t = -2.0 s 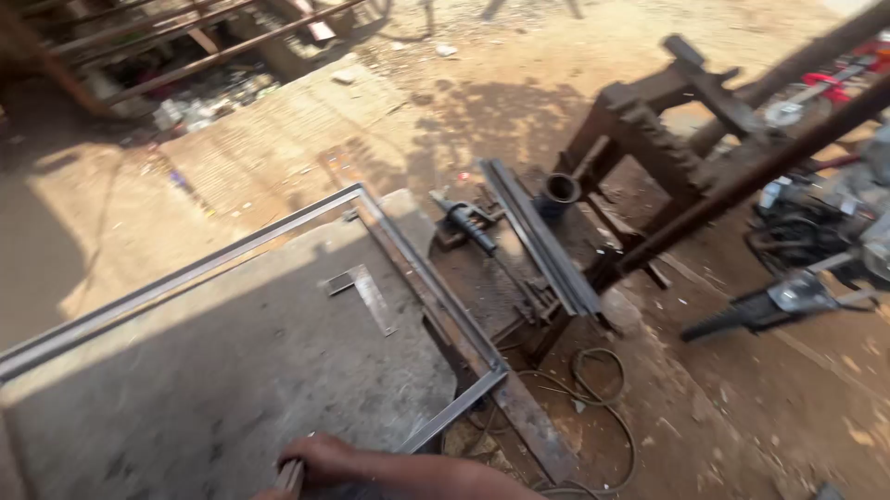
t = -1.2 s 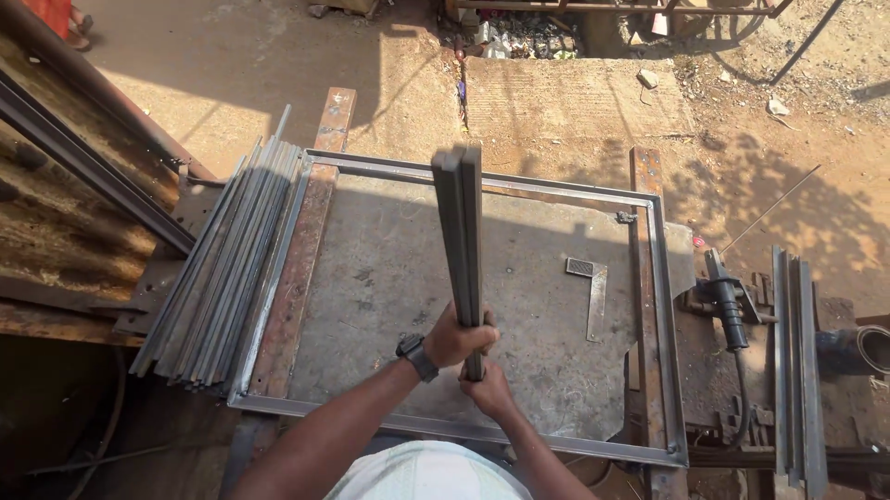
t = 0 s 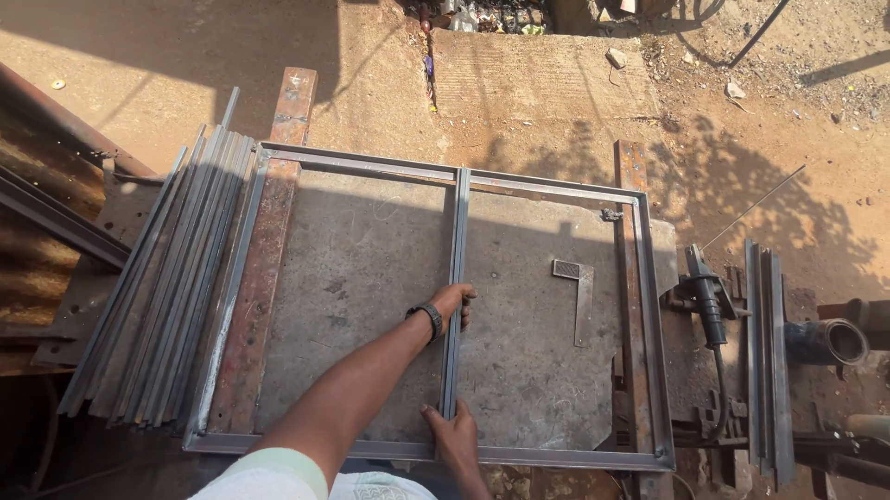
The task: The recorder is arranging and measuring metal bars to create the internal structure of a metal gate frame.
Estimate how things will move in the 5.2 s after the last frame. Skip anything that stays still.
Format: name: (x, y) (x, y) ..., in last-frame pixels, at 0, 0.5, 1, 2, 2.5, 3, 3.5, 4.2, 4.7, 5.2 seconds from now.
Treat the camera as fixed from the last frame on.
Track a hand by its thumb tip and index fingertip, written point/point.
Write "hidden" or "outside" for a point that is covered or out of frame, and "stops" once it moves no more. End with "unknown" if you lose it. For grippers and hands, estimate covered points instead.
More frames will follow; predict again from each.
bundle of square steel bars: (455, 299) (448, 314) (451, 319) (453, 315) (460, 302) (461, 310) (468, 318) (460, 317) stops
square steel bar: hidden hidden (510, 303) (625, 323) (633, 305) (643, 320) (644, 333) stops
square steel bar: hidden hidden hidden hidden hidden hidden (472, 314) (598, 319) stops
left hand: (473, 293)/(465, 300) (447, 346)/(434, 331) (443, 423)/(423, 402) (447, 423)/(419, 399) (454, 423)/(429, 398) (453, 423)/(427, 398) (462, 431)/(434, 401) (457, 428)/(429, 399) stops
right hand: (426, 408)/(442, 403) (449, 389)/(447, 391) (521, 397)/(513, 405) (621, 400)/(622, 399) (624, 398)/(627, 396) (622, 403)/(652, 397) (468, 392)/(460, 404) (604, 404)/(609, 397) (599, 399)/(604, 391) (595, 399)/(602, 393)

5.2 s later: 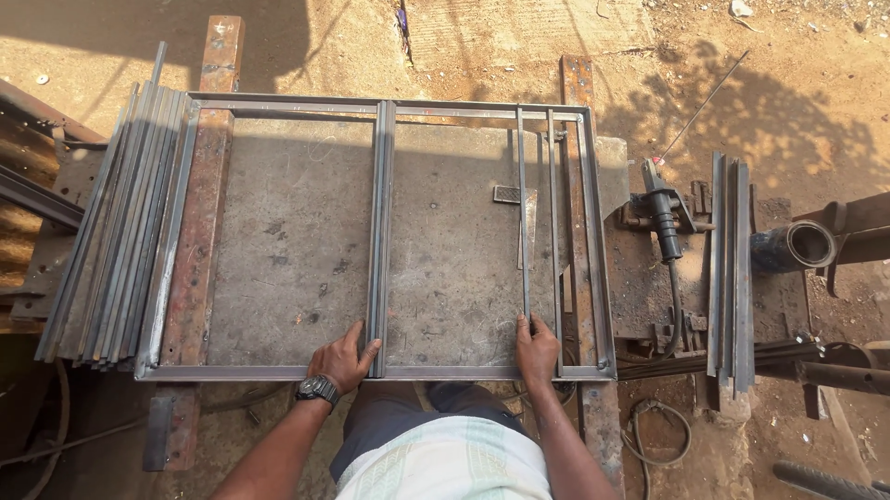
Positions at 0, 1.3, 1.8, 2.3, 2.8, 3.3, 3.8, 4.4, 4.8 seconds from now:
square steel bar: hidden (392, 242) (451, 224) (493, 236) (492, 239) (494, 234) (495, 236) (490, 245) (490, 245)
square steel bar: hidden hidden hidden hidden hidden hidden hidden (398, 242) (451, 234)
right hand: (522, 316)/(533, 312) (383, 331)/(376, 339) (471, 318)/(464, 325) (493, 320)/(487, 328) (490, 320)/(486, 332) (488, 321)/(483, 324) (490, 322)/(486, 322) (392, 316)/(388, 321) (457, 316)/(448, 322)

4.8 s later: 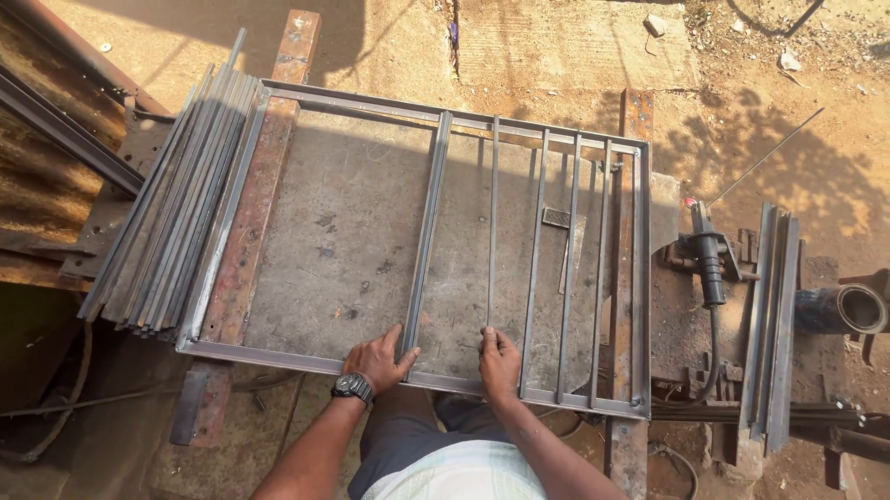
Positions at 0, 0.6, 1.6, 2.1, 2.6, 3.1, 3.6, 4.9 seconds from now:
bundle of square steel bars: (426, 246) (425, 242) (426, 243) (427, 247) (422, 247) (422, 245) (426, 244) (401, 237)
square steel bar: hidden hidden hidden (433, 248) (472, 251) (469, 248) (469, 250) (467, 240)
left hand: (416, 350)/(397, 323) (414, 350)/(397, 327) (415, 350)/(397, 328) (408, 345)/(394, 344) (412, 348)/(393, 349) (411, 343)/(394, 346) (409, 343)/(396, 346) (387, 325)/(382, 323)
right hand: (488, 329)/(477, 334) (495, 333)/(485, 338) (492, 331)/(481, 339) (413, 319)/(413, 318) (457, 322)/(460, 327) (453, 322)/(459, 327) (454, 323)/(459, 327) (425, 316)/(445, 306)

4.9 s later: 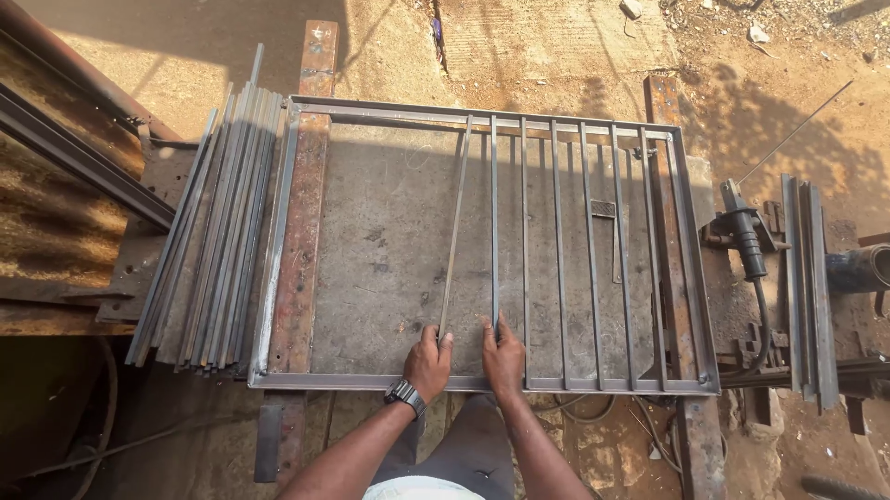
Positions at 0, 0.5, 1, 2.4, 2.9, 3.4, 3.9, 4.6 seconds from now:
square steel bar: (495, 250) (491, 249) (488, 248) (480, 238) stops
left hand: (449, 336)/(440, 335) (450, 334)/(441, 332) (453, 334)/(442, 331) (293, 296)/(261, 285) (165, 311)/(147, 313) (151, 331)/(140, 321) (142, 315)/(119, 306) (194, 300)/(161, 296)
right hand: (486, 323)/(502, 311) (482, 325)/(496, 313) (479, 325)/(494, 312) (476, 353)/(506, 323) (487, 334)/(521, 303) (484, 346)/(521, 315) (492, 358)/(530, 325) (485, 338)/(519, 307)

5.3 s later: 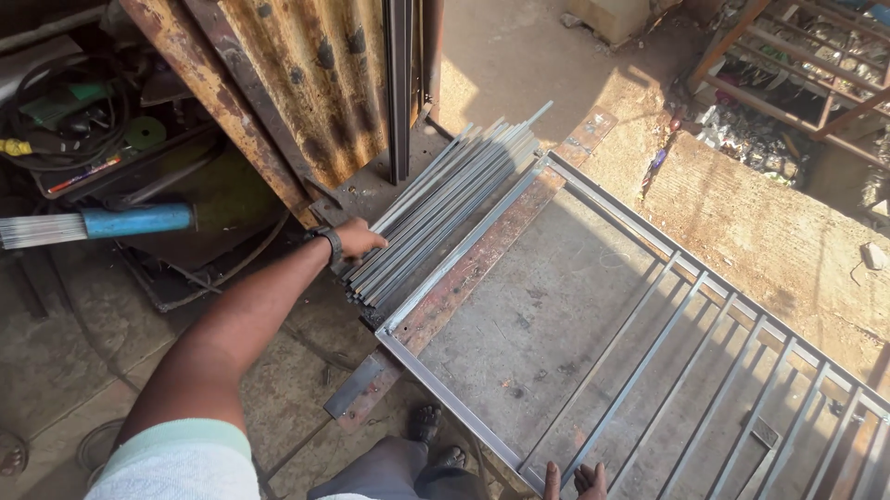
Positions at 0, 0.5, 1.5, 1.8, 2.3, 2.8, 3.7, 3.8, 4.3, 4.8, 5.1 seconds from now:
small bundle of square steel bars: (417, 187) (418, 249) (482, 269) (474, 263) stops
square steel bar: hidden hidden hidden (517, 282) (581, 316) (572, 326) (564, 325) stops
square steel bar: hidden hidden hidden hidden hidden hidden hidden hidden (505, 285) (549, 300) (547, 301)
left hand: (386, 242)/(372, 247) (406, 321)/(391, 330) (436, 344)/(425, 354) (421, 353)/(406, 336) (416, 361)/(408, 341) (409, 367)/(412, 342) (405, 365)/(409, 345) stops
right hand: (558, 458)/(606, 466) (540, 469)/(593, 471) (456, 332)/(446, 330) (479, 368)/(480, 366) (523, 387)/(535, 389) (520, 394)/(531, 396) (469, 380)/(494, 377) (433, 365)/(450, 361) (454, 360)/(451, 361) (497, 368)/(511, 369) (495, 367)/(510, 368)

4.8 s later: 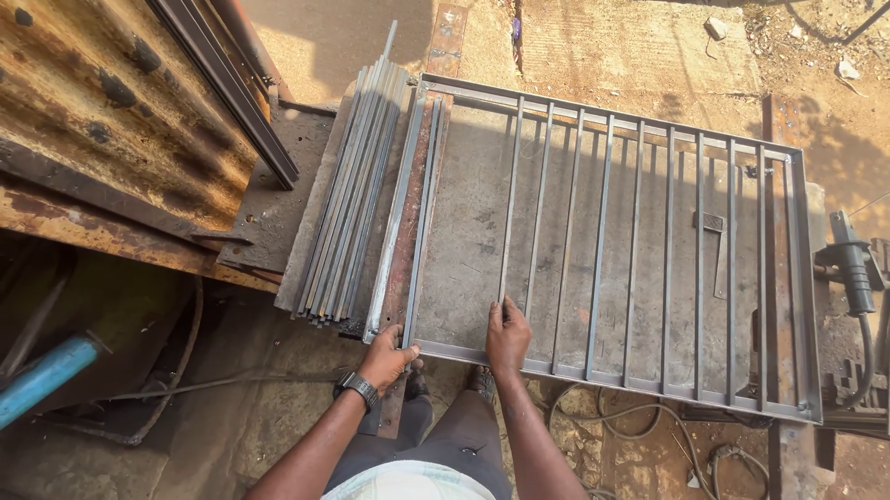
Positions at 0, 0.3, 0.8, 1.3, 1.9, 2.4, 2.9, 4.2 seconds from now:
small bundle of square steel bars: (421, 229) (424, 229) (425, 220) (425, 228) (429, 231) (428, 233) (428, 233) (440, 206)
square steel bar: hidden hidden hidden hidden (455, 221) (483, 216) (481, 219) (477, 223)
left hand: (418, 346)/(416, 337) (420, 347)/(413, 332) (420, 349)/(418, 339) (421, 349)/(410, 331) (418, 339)/(415, 325) (418, 337)/(423, 329) (419, 337)/(424, 329) (433, 301)/(422, 304)
right hand: (495, 303)/(506, 296) (493, 303)/(505, 296) (490, 303)/(505, 296) (474, 309)/(504, 292) (444, 307)/(449, 309) (466, 297)/(476, 305) (465, 302)/(476, 307) (448, 310)/(477, 293)

